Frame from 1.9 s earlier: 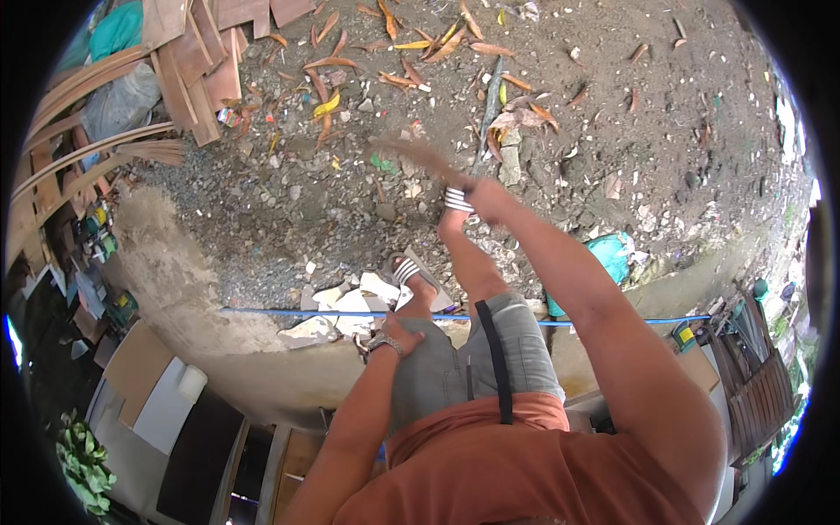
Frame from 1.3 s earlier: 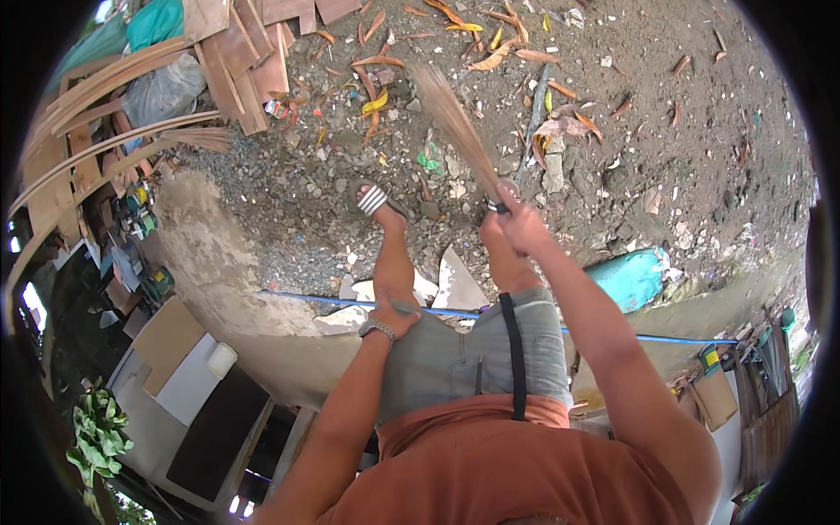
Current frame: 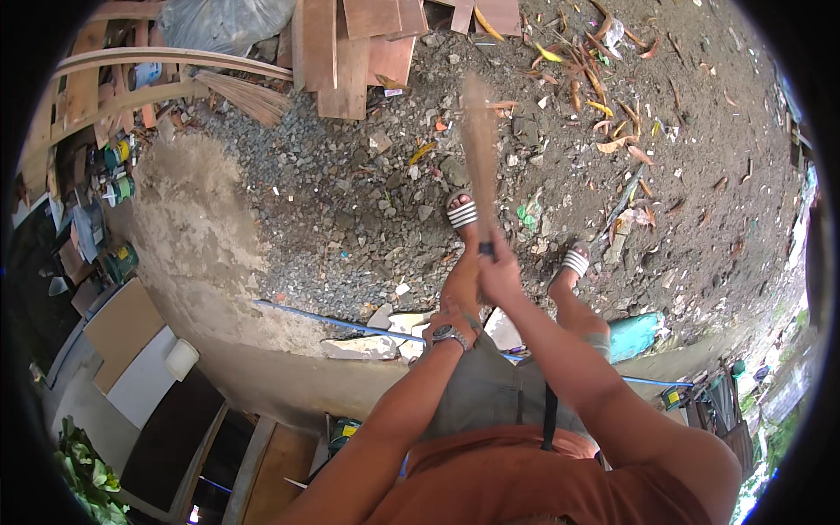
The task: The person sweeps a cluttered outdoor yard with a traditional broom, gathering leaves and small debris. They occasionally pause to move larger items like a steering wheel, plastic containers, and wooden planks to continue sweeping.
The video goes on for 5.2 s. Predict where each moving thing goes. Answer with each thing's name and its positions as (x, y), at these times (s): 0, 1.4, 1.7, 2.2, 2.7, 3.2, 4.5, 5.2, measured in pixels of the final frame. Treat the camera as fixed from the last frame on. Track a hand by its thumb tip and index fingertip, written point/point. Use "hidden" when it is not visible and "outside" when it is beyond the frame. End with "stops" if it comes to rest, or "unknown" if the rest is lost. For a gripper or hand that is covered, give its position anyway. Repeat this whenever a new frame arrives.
brown stick broom: (482, 168) (428, 172) (522, 147) (517, 141) (498, 135) (448, 124) (463, 161) (572, 162)
right hand: (480, 261)/(494, 230) (457, 224)/(457, 195) (505, 208)/(520, 186) (487, 203)/(505, 182) (485, 184)/(498, 165) (452, 163)/(455, 146) (470, 210)/(477, 190) (577, 219)/(581, 198)

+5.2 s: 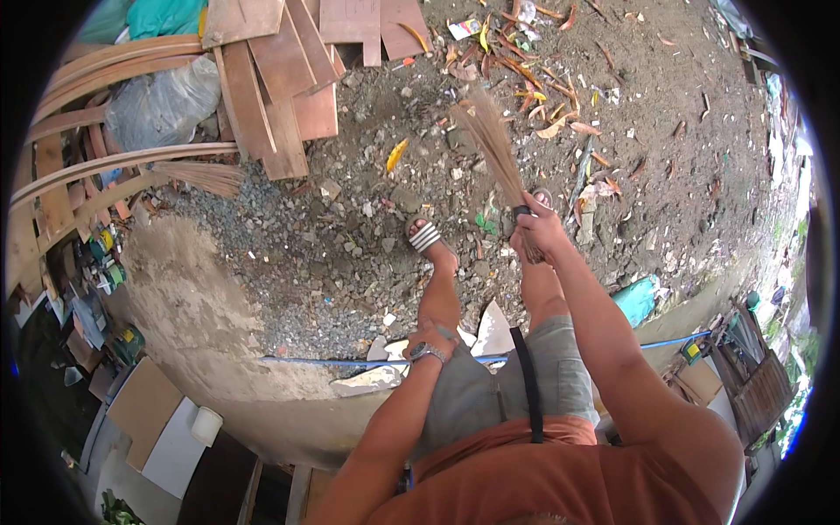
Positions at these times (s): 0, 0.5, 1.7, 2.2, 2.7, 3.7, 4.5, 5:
brown stick broom: (503, 164) (523, 73) (654, 91) (586, 51) (582, 112) (612, 111) (626, 106) (650, 201)
left hand: (458, 342)/(420, 317) (454, 324)/(413, 302) (528, 192)/(472, 143) (475, 122)/(462, 78) (468, 102)/(457, 66) (458, 101)/(452, 68) (469, 96)/(458, 64) (484, 90)/(471, 54)
right hand: (520, 219)/(522, 195) (559, 109)/(554, 96) (671, 167)/(669, 144) (577, 124)/(586, 115) (555, 144)/(566, 146) (588, 139)/(596, 140) (589, 83)/(594, 105) (630, 179)/(628, 192)

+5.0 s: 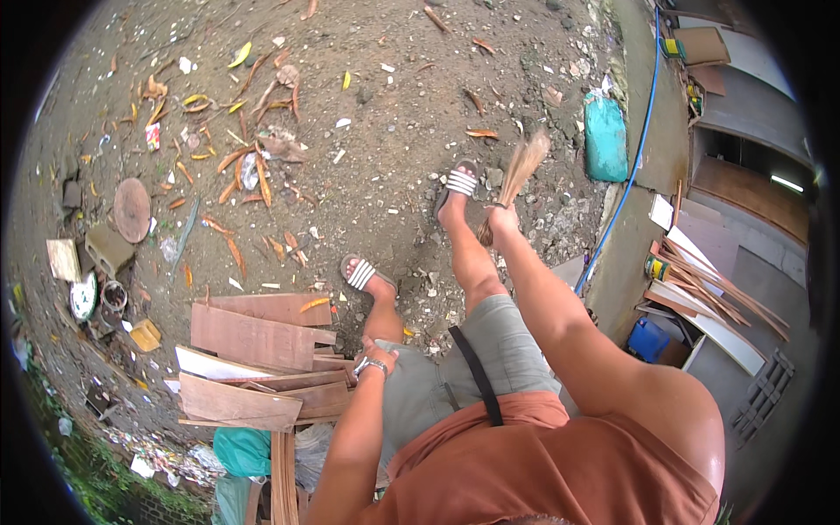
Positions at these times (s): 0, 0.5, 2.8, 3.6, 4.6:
brown stick broom: (516, 180) (547, 134) outside outside outside
left hand: (395, 354)/(360, 337) (431, 320)/(390, 304) (397, 179)/(344, 171) (442, 25)/(373, 33) outside
right hand: (489, 207)/(499, 201) (531, 176)/(542, 161) (453, 3)/outside outside outside

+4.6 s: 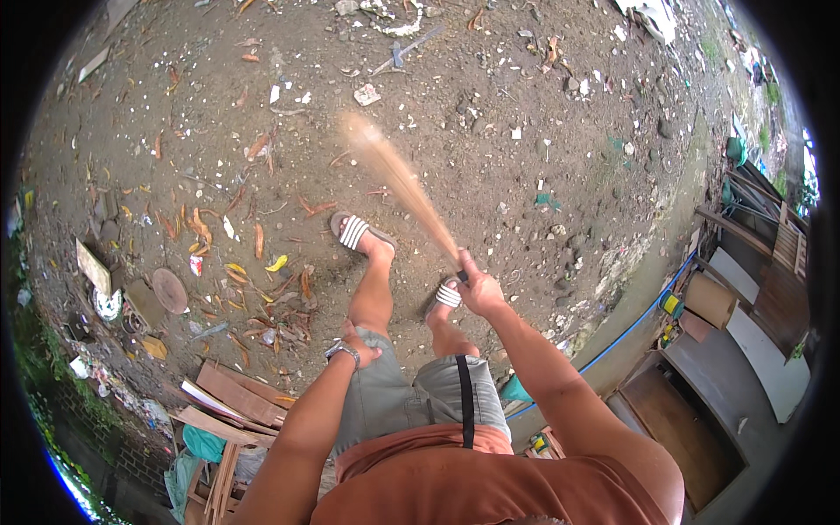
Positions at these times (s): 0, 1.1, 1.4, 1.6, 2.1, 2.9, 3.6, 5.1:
brown stick broom: (407, 190) (510, 141) (498, 72) (606, 103) (592, 76) (322, 15) (236, 14) (241, 54)
left hand: (378, 353)/(339, 320) (369, 330)/(331, 304) (385, 317)/(343, 291) (396, 303)/(350, 280) (391, 243)/(315, 252) (351, 208)/(301, 200) (325, 193)/(287, 193) (343, 166)/(303, 173)
right hand: (465, 284)/(464, 249) (496, 180)/(512, 155) (557, 174)/(558, 136) (586, 131)/(593, 113) (580, 113)/(587, 102) (413, 51)/(403, 26) (265, 29)/(269, 9) (289, 84)/(294, 50)

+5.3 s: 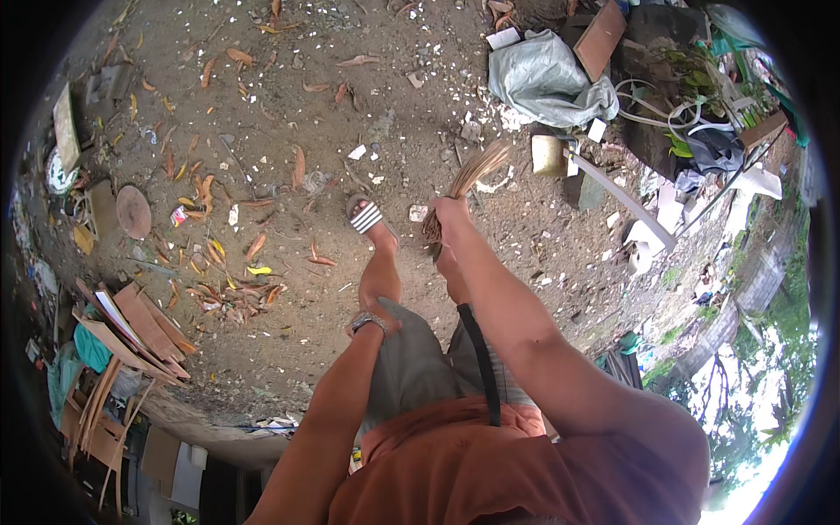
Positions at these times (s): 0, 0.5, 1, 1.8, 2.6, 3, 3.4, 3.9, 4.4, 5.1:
brown stick broom: (465, 181) (310, 90) (355, 22) (361, 287) (312, 313) (284, 322) (259, 293) (288, 310) (284, 363) (242, 348)
left hand: (395, 326)/(362, 295) (427, 281)/(400, 259) (506, 278)/(466, 294) (478, 305)/(444, 321) (435, 329)/(412, 331) (422, 325)/(403, 327) (387, 338)/(375, 339) (359, 377)/(352, 380) (343, 390)/(331, 385) (334, 396)/(324, 389)
right hand: (427, 200)/(450, 191) (401, 173)/(396, 132) (429, 72)/(407, 42) (411, 273)/(382, 262) (331, 310)/(322, 294) (321, 325)/(308, 308) (284, 302)/(273, 285) (308, 318)/(300, 300) (299, 364)/(291, 353) (261, 357)/(255, 346)

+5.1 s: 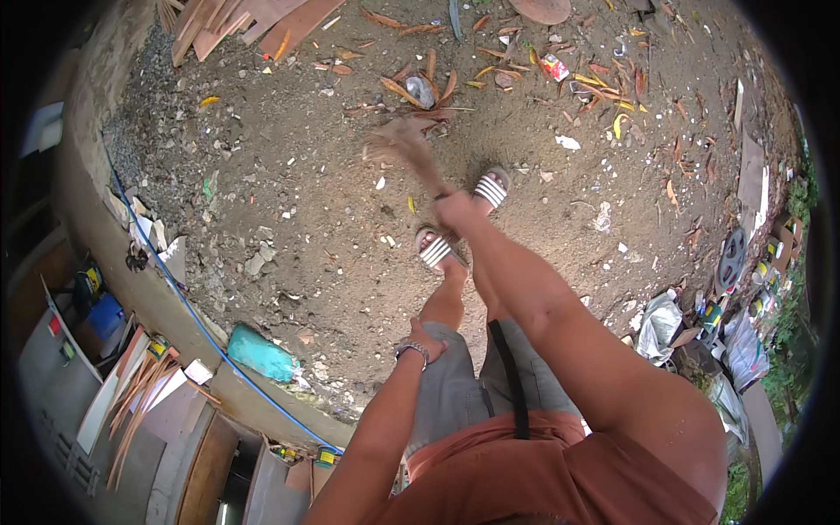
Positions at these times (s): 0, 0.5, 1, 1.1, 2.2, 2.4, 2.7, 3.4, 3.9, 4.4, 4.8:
brown stick broom: (423, 168) (481, 179) (466, 149) (392, 155) (345, 67) (257, 87) (389, 53) (428, 21) outside outside (447, 8)
left hand: (444, 346)/(407, 320) (448, 328)/(407, 298) (394, 305)/(335, 273) (385, 299)/(330, 262) (301, 240)/(284, 210) (293, 239)/(273, 207) (292, 231)/(273, 199) (305, 193)/(286, 165) (315, 110)/(285, 103) (315, 42)/(321, 16) (304, 6)/outside
right hand: (435, 211)/(436, 192) (506, 249)/(511, 218) (478, 227)/(485, 194) (420, 208)/(412, 184) (314, 130)/(344, 110) (261, 113)/(270, 103) (341, 84)/(376, 76) (398, 73)/(424, 63) (462, 13)/(482, 16) (475, 4)/(488, 19) (443, 27)/(457, 37)

